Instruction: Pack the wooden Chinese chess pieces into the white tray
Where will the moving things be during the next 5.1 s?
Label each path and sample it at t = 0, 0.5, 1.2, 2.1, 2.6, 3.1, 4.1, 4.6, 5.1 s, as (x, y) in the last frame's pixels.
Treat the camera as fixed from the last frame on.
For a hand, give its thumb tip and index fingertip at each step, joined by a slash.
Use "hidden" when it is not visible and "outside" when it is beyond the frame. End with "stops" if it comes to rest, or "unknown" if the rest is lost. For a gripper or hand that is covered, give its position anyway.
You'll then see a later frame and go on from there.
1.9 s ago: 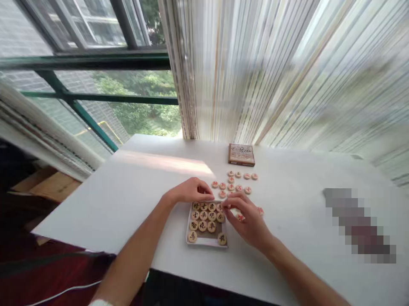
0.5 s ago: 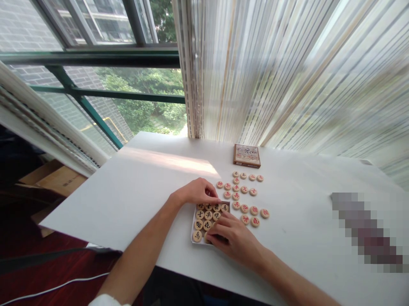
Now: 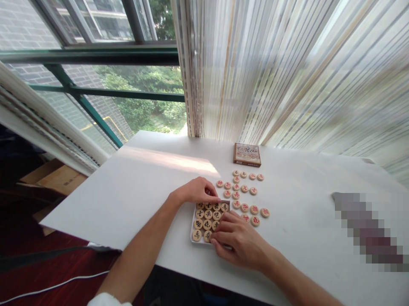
round wooden chess piece with black character: (208, 236) (207, 236) (206, 236) (206, 235) (213, 246) stops
left hand: (222, 202)/(217, 201) (222, 203)/(217, 201) (222, 202)/(217, 201) (222, 202)/(217, 201) (223, 204)/(219, 203) (228, 208)/(223, 207) (226, 185)/(221, 193) (240, 168)/(237, 168) (235, 168)/(233, 166)
right hand: (215, 240)/(214, 248) (213, 242)/(207, 245) (210, 244)/(204, 245) (206, 248)/(202, 244) (247, 202)/(241, 202) (284, 175)/(272, 179) (289, 173)/(275, 178) stops

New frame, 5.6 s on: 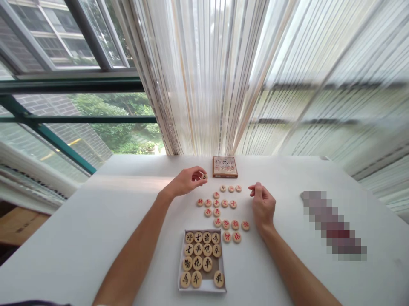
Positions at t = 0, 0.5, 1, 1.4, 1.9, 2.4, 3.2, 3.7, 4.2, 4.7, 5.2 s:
round wooden chess piece with black character: (204, 177) (225, 198) (228, 208) (238, 201) (237, 201) (247, 192) (230, 203) (225, 204) stops
left hand: (208, 182)/(206, 177) (229, 208)/(228, 198) (231, 217)/(231, 208) (213, 250)/(210, 226) (218, 262)/(216, 234) (217, 258)/(213, 235) (221, 203)/(220, 199) (223, 210)/(224, 203) stops
right hand: (258, 183)/(248, 189) (234, 201)/(234, 200) (232, 208)/(236, 211) (239, 199)/(243, 199) (239, 198)/(242, 198) (251, 190)/(253, 192) (231, 204)/(230, 199) (228, 210)/(227, 201) (227, 214)/(227, 203) stops

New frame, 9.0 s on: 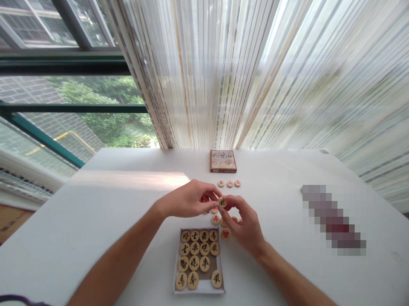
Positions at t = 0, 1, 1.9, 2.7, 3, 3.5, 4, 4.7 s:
round wooden chess piece with black character: (222, 203) (226, 203) (236, 196) (215, 262) stops
left hand: (219, 206)/(224, 203) (215, 212)/(214, 211) (220, 256)/(206, 230) (216, 253)/(206, 228) stops
right hand: (222, 210)/(223, 200) (227, 207)/(227, 200) (236, 201)/(240, 196) (215, 259)/(218, 266) (215, 260)/(216, 267) (219, 265)/(214, 267) (223, 275)/(216, 272) (217, 283)/(203, 278)

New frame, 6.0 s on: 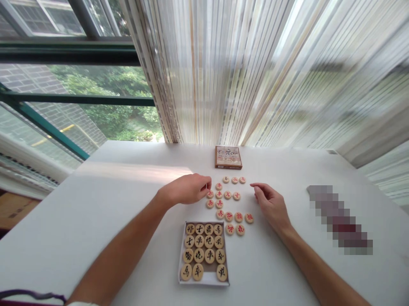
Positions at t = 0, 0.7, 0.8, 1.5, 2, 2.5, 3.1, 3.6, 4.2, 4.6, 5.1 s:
round wooden chess piece with black character: (226, 179) (227, 179) (227, 178) (222, 180) (215, 204) (220, 210) stops
left hand: (209, 190)/(207, 192) (231, 183)/(229, 176) (232, 182)/(228, 178) (226, 186)/(226, 177) (217, 212)/(218, 199) (219, 220)/(219, 208) (217, 217)/(221, 206) stops
right hand: (256, 186)/(251, 184) (262, 182)/(257, 181) (262, 182)/(257, 181) (262, 183)/(257, 182) (237, 196)/(233, 194) (228, 214)/(222, 208) (228, 217)/(223, 206) stops

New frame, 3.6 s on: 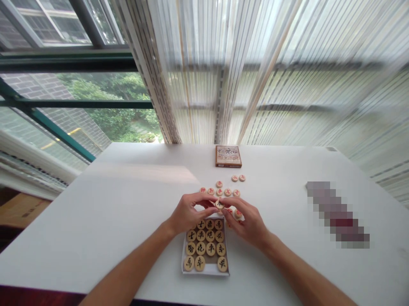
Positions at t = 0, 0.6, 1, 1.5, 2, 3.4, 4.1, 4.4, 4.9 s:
round wooden chess piece with black character: (219, 204) (219, 205) (220, 205) (220, 206) (217, 207) (216, 209) (212, 238) (209, 261) (207, 265)
left hand: (217, 211)/(219, 200) (218, 213)/(219, 201) (219, 211)/(220, 201) (217, 213)/(220, 200) (217, 213)/(217, 206) (213, 208)/(216, 207) (211, 221)/(210, 216) stops
right hand: (225, 212)/(220, 202) (226, 212)/(219, 205) (226, 212)/(220, 201) (226, 213)/(220, 202) (222, 216)/(218, 207) (222, 217)/(219, 209) (215, 239)/(211, 239) (210, 258)/(211, 258) (205, 263)/(212, 269)

